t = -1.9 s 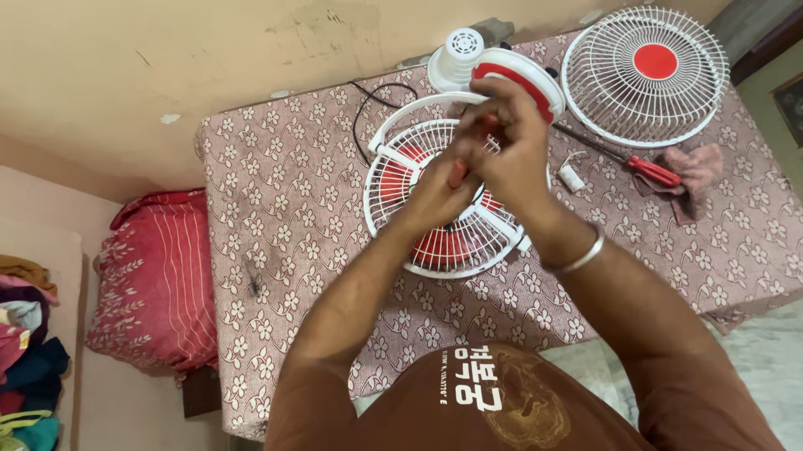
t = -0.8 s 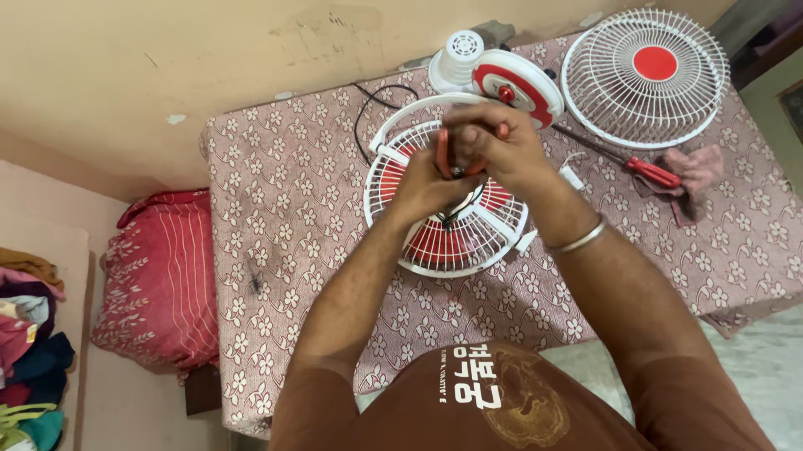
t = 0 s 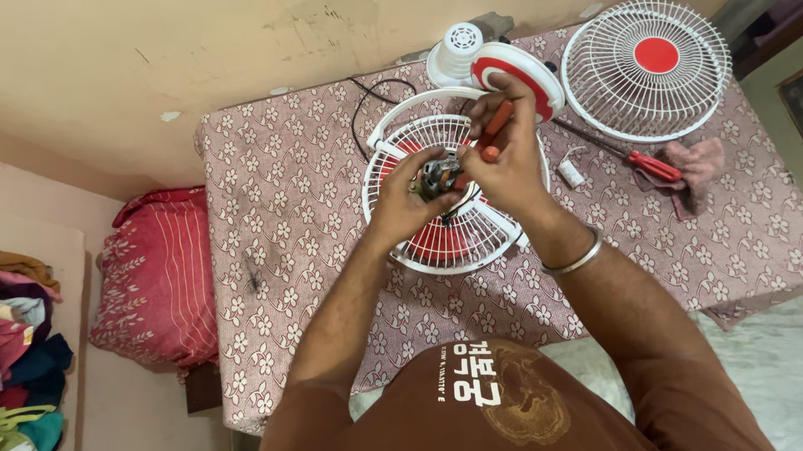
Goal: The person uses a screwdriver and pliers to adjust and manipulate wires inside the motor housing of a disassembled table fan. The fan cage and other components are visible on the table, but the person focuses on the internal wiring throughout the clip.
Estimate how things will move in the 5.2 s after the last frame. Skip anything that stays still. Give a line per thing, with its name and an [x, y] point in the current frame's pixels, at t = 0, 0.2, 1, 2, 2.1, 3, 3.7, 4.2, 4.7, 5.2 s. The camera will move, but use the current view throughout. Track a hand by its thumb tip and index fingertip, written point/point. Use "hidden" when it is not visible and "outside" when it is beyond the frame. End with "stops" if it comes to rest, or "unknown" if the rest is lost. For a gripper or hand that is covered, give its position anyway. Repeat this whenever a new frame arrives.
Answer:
red-handled pliers: [479, 153] [496, 155] [516, 168] [561, 216] [562, 220] [553, 231] [553, 249] [500, 183] [554, 225] [561, 234]
left hand: [456, 197]/[440, 148] [431, 193]/[427, 174] [420, 203]/[417, 189] [464, 195]/[450, 185] [470, 195]/[450, 183] [460, 195]/[448, 191] [406, 194]/[404, 188] [423, 201]/[423, 191] [410, 214]/[408, 203] [424, 206]/[422, 194]
right hand: [464, 150]/[491, 85] [512, 128]/[547, 72] [571, 133]/[583, 119] [622, 178]/[635, 159] [620, 183]/[634, 163] [603, 193]/[615, 176] [585, 201]/[594, 179] [476, 180]/[474, 168] [527, 190]/[523, 180] [532, 204]/[530, 193]

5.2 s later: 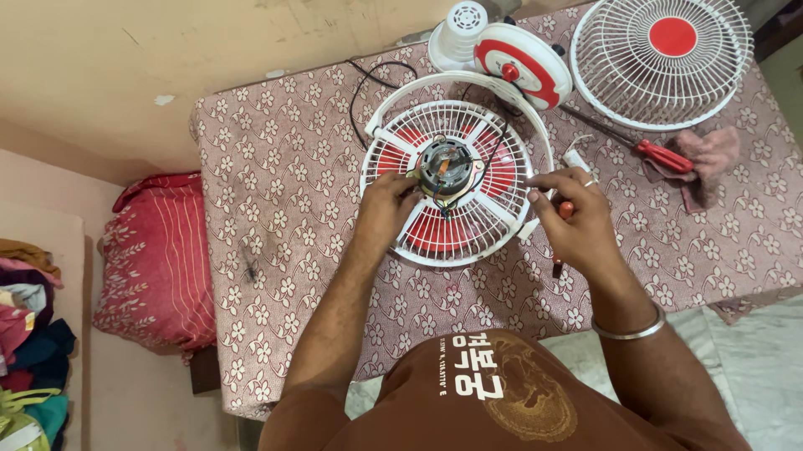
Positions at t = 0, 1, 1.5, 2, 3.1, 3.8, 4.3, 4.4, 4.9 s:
red-handled pliers: [562, 229] [505, 253] [495, 273] [493, 269] [510, 205] [506, 198] [509, 197] stops
left hand: [421, 196]/[418, 183] [492, 281]/[492, 272] [485, 294]/[470, 279] [484, 291]/[471, 282] [423, 224]/[414, 204] [418, 222]/[407, 205] stops
right hand: [533, 197]/[531, 185] [563, 239]/[537, 213] [513, 297]/[505, 252] [517, 275]/[510, 263] [516, 217]/[510, 229] [515, 210]/[534, 233] [516, 210]/[532, 230] [520, 211]/[533, 227] [518, 216]/[531, 221]

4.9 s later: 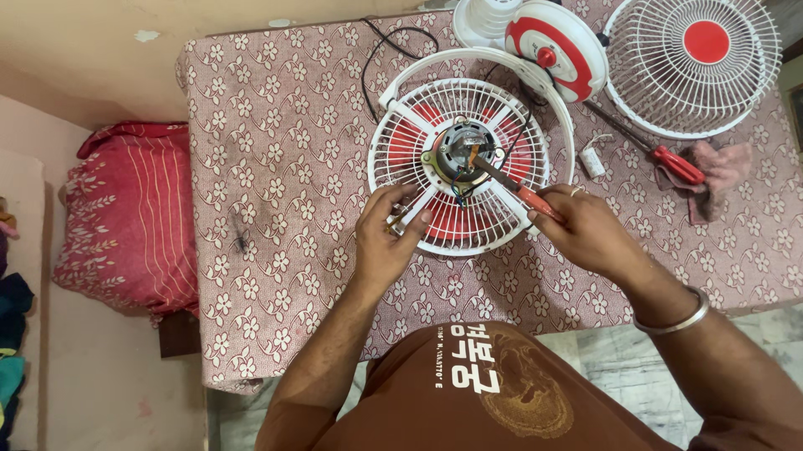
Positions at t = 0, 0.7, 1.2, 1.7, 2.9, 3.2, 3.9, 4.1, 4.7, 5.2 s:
red-handled pliers: [527, 197] [523, 201] [522, 198] [535, 188] [539, 227] [536, 226] [528, 236] [531, 236] stops
left hand: [427, 214]/[413, 190] [429, 215]/[415, 191] [431, 216]/[415, 191] [425, 216]/[408, 192] [433, 181]/[428, 169] [431, 179]/[428, 170] [431, 205]/[433, 195] [451, 199]/[447, 189] [467, 182]/[466, 169] [470, 182]/[463, 170]
right hand: [532, 214]/[543, 220] [526, 220]/[536, 221] [530, 218]/[525, 195] [543, 215]/[555, 199] [542, 245]/[529, 245] [540, 246]/[527, 247] [535, 257]/[517, 253] [537, 258]/[520, 251] stops

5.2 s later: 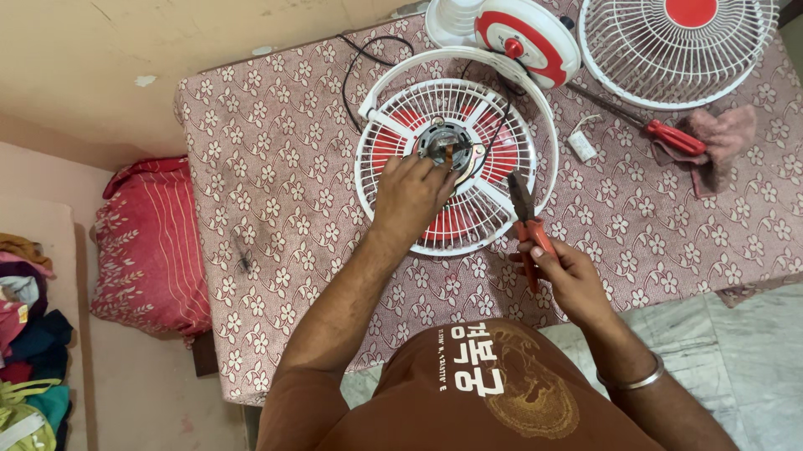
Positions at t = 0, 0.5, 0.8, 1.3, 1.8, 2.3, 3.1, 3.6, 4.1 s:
red-handled pliers: [529, 232] [528, 231] [528, 231] [528, 232] [527, 233] [525, 233] [521, 235] [518, 235] [486, 239]
left hand: [455, 180]/[447, 169] [456, 178]/[445, 171] [455, 179]/[446, 169] [454, 180]/[450, 166] [454, 182]/[453, 163] [454, 179]/[439, 168] [454, 186]/[434, 175] [440, 193]/[437, 186] [474, 272]/[465, 255]
right hand: [539, 252]/[521, 247] [535, 252]/[520, 246] [537, 250]/[521, 246] [535, 251]/[519, 247] [535, 252]/[520, 248] [532, 253]/[518, 249] [528, 255]/[514, 250] [527, 255]/[512, 251] [492, 255]/[481, 247]

